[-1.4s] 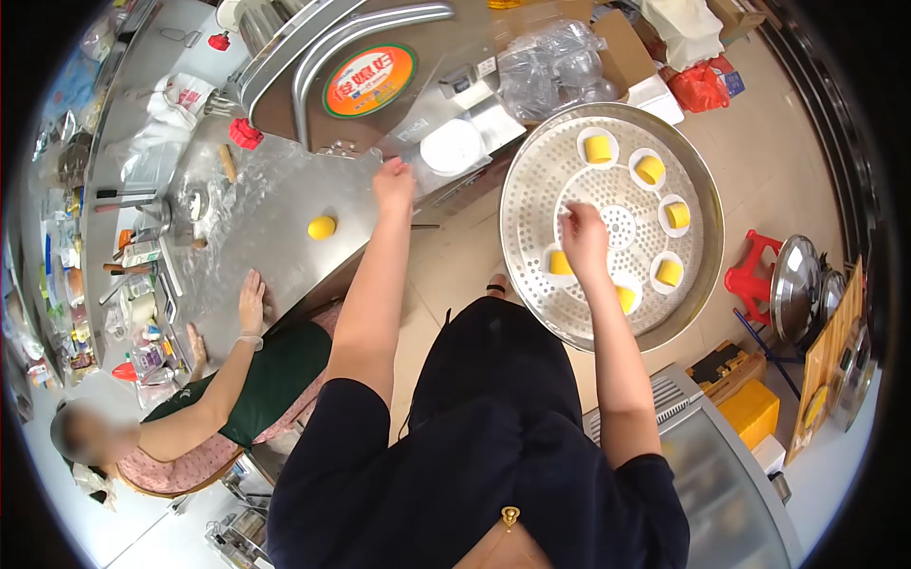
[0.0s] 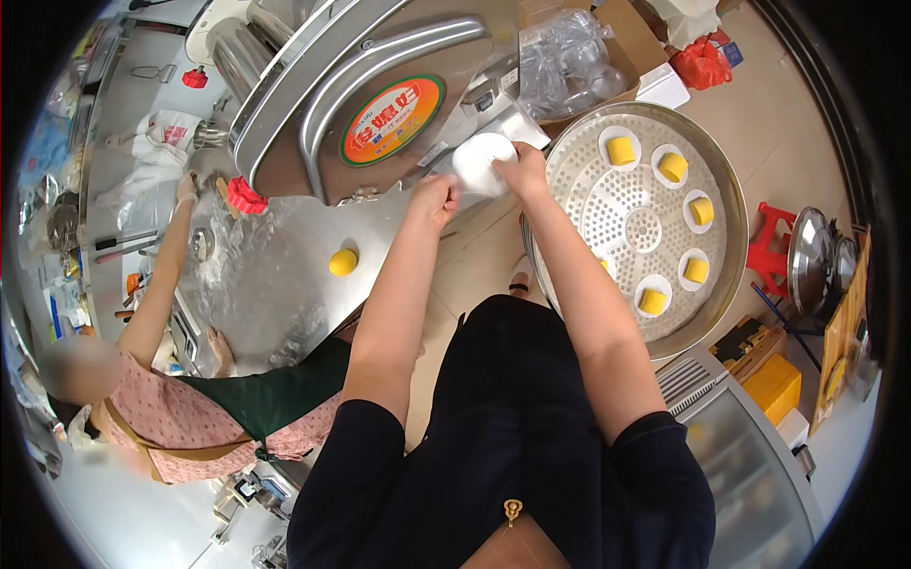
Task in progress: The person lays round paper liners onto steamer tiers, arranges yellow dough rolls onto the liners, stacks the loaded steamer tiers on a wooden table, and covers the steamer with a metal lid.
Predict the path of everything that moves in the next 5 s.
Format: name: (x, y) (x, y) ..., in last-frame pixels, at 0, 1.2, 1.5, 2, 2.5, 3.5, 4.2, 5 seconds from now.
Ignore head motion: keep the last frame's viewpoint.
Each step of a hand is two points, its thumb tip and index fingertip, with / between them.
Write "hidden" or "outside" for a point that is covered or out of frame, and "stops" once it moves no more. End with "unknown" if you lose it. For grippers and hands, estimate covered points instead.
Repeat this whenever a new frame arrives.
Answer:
round white paper liner: (483, 164) (624, 255) (642, 233) (588, 210) stops
yellow dough ball: (342, 262) (342, 262) (342, 262) (342, 262) (342, 261) (596, 211) stops
yellow dough roll on liner: (604, 266) (604, 266) (604, 266) (604, 266) (604, 266) (604, 266) (618, 281) (595, 277)
left hand: (460, 177)/(454, 175) (609, 252)/(610, 251) (607, 246)/(603, 239) (412, 297)/(402, 293) (356, 265)/(315, 271) (597, 225)/(599, 199) (634, 291)/(640, 259) (595, 290)/(601, 267)
right hand: (492, 161)/(502, 148) (635, 255)/(624, 252) (647, 241)/(649, 241) (596, 215)/(601, 214) (613, 224)/(632, 215) (678, 369)/(686, 365) (694, 426)/(703, 420) (724, 407)/(731, 398)

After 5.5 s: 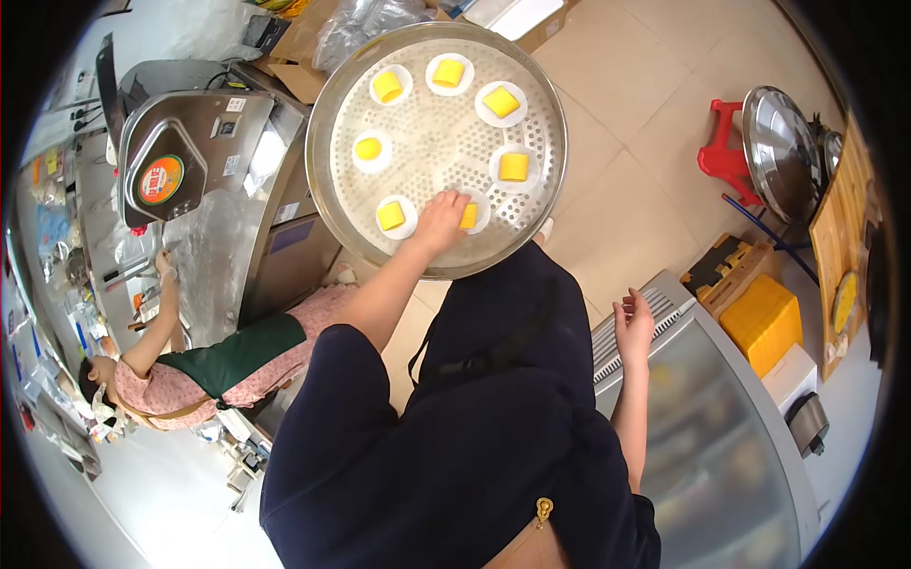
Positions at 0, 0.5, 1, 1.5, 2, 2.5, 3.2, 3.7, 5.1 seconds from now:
left hand: (461, 229)/(467, 199) (473, 232)/(474, 198) (514, 180)/(522, 157) (539, 185)/(531, 144) (741, 224)/(751, 201) (778, 176)/(782, 157) (813, 177)/(811, 160) (802, 200)/(798, 184) unknown
right hand: (619, 305)/(631, 290) (619, 302)/(632, 288) (621, 318)/(635, 306) (646, 326)/(660, 317) (746, 312)/(751, 310) (826, 269)/(830, 268) unknown

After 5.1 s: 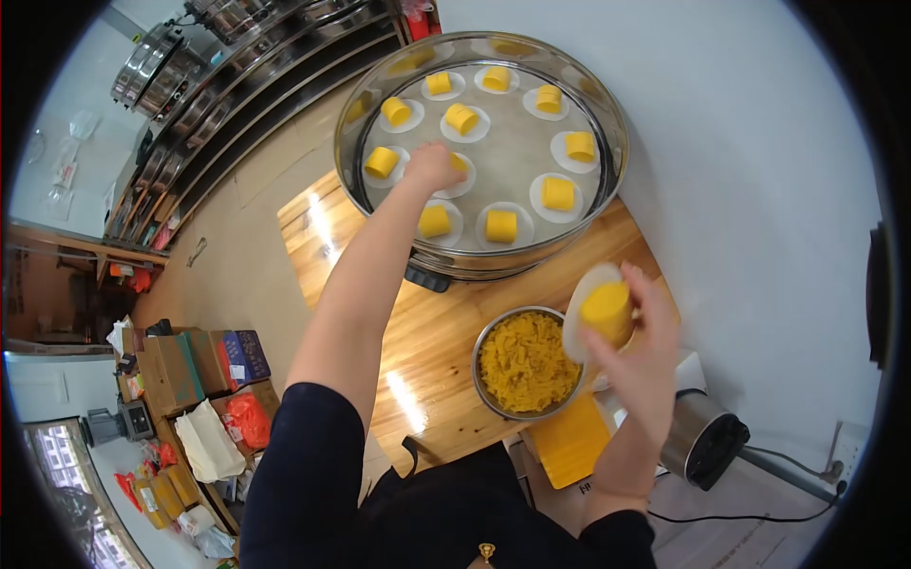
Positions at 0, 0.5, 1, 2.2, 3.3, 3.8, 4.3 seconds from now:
yellow dough roll on liner: (605, 312) (534, 386) (409, 422) outside outside stops
yellow dough roll on liner: (454, 168) (451, 157) (240, 412) outside stops
left hand: (462, 179)/(441, 153) (457, 172)/(440, 159) (258, 421)/(231, 393) outside outside outside outside
right hand: (594, 329)/(626, 274) (524, 401)/(545, 360) (402, 448)/(390, 413) outside outside stops

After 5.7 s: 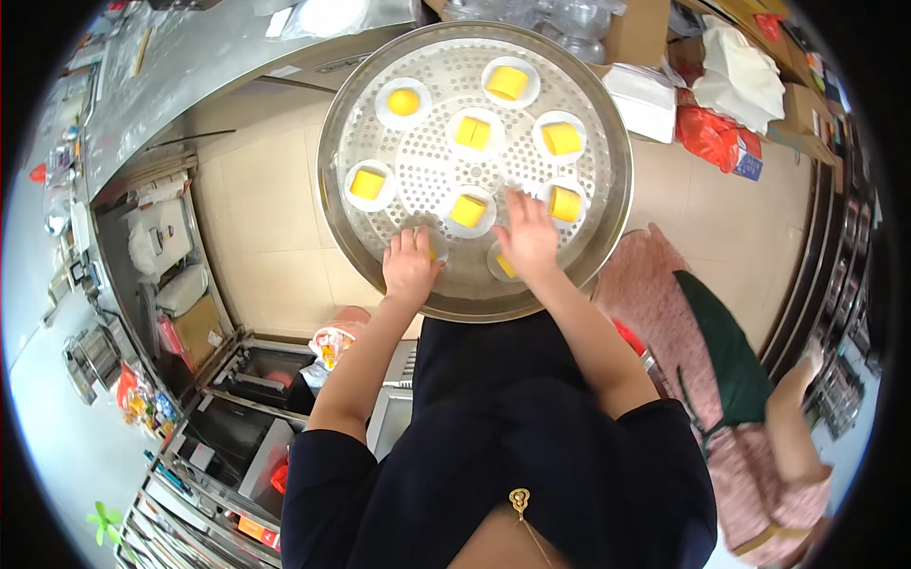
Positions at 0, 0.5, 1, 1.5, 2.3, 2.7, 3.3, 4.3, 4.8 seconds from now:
left hand: (437, 265)/(425, 226) (488, 233)/(474, 189) (521, 286)/(528, 248) (510, 283)/(516, 260) (487, 142)/(463, 111) (471, 151)/(451, 118) (474, 189)/(447, 156) (668, 404)/(680, 394) (688, 414)/(697, 407)
right hand: (502, 228)/(512, 191) (570, 215)/(568, 190) (569, 226)/(574, 197) (553, 225)/(566, 192) (484, 189)/(490, 168) (505, 97)/(513, 69) (521, 161)/(548, 121) (667, 442)/(671, 442) (655, 525)/(655, 525)

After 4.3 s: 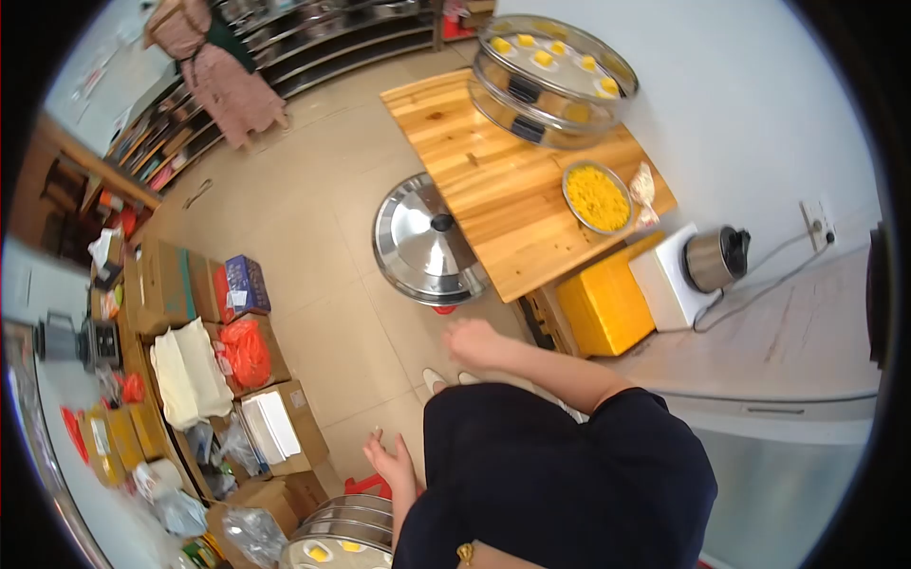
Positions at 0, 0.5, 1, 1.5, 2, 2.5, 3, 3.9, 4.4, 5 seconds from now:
yellow dough roll on liner: hidden (622, 65) (609, 77) (608, 86) (608, 86) (608, 86) (608, 86) (608, 86) (608, 86) hidden
left hand: (398, 437)/(380, 431) (412, 335)/(396, 328) (463, 342)/(449, 351) (483, 309)/(470, 318) (492, 327)/(480, 338) (482, 325)/(470, 334) (487, 337)/(476, 348) (477, 319)/(467, 329) (472, 372)/(462, 378) (481, 513)/(482, 515)
right hand: (455, 360)/(454, 345) (622, 146)/(623, 141) (616, 83)/(611, 75) (561, 62)/(562, 54) (544, 59)/(546, 55) (544, 61)/(552, 56) (504, 65)/(503, 62) (591, 94)/(583, 85) (635, 74)/(639, 70) (437, 349)/(429, 338)

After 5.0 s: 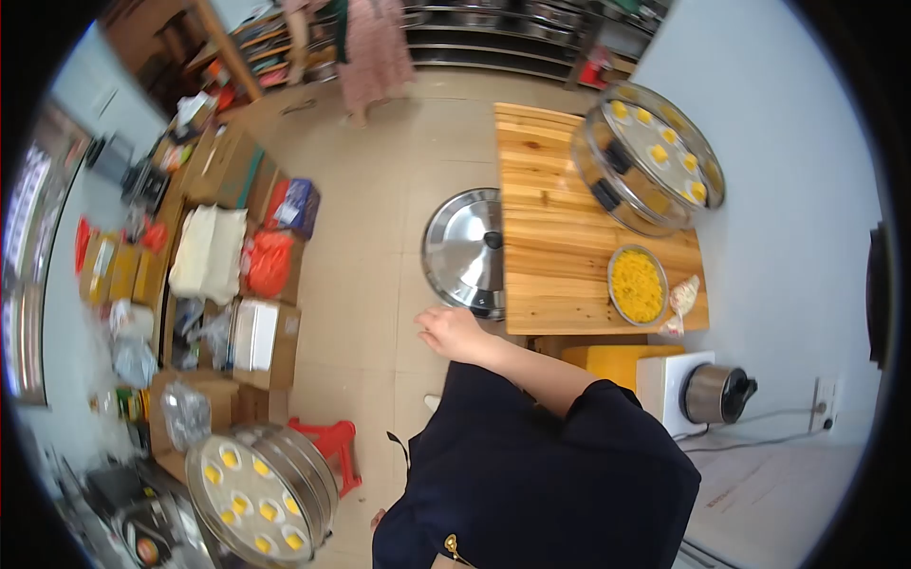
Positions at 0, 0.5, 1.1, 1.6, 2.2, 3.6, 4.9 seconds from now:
round perforated steamer tier: (249, 501) (249, 501) (257, 493) (259, 493) (259, 443) (462, 144) (435, 38)
round white paper liner: hidden (229, 514) (229, 514) (225, 514) (200, 449) (437, 81) (441, 5)
yellow dough ball: hidden (227, 514) (227, 514) (223, 514) (197, 448) (438, 76) (442, 3)
yellow dough roll on liner: hidden (265, 541) (265, 541) (263, 541) (232, 499) (385, 109) (405, 5)
yellow dough roll on liner: hidden (296, 536) (296, 536) (294, 536) (284, 517) (379, 159) (384, 19)
yellow dough roll on liner: hidden (299, 498) (299, 498) (298, 498) (321, 481) (449, 204) (399, 50)
yellow dough roll on liner: hidden (265, 461) (265, 461) (267, 457) (305, 416) (531, 183) (450, 66)
yellow dough roll on liner: hidden (212, 471) (212, 471) (209, 470) (207, 387) (509, 86) (482, 24)
yellow dough roll on liner: hidden (239, 502) (239, 502) (236, 501) (229, 447) (454, 100) (440, 16)
yellow dough roll on liner: hidden (268, 509) (268, 509) (266, 508) (271, 474) (438, 136) (415, 24)
left hand: (388, 505)/(388, 508) (411, 505)/(416, 506) (296, 559)/(310, 559) (306, 556)/(299, 554) (291, 545)/(278, 537) (341, 166)/(350, 160) (361, 26)/(369, 26)
right hand: (426, 335)/(424, 323) (338, 378)/(324, 367) (271, 456)/(278, 446) (282, 459)/(284, 452) (328, 435)/(335, 428) (546, 200)/(546, 213) (434, 42)/(435, 53)

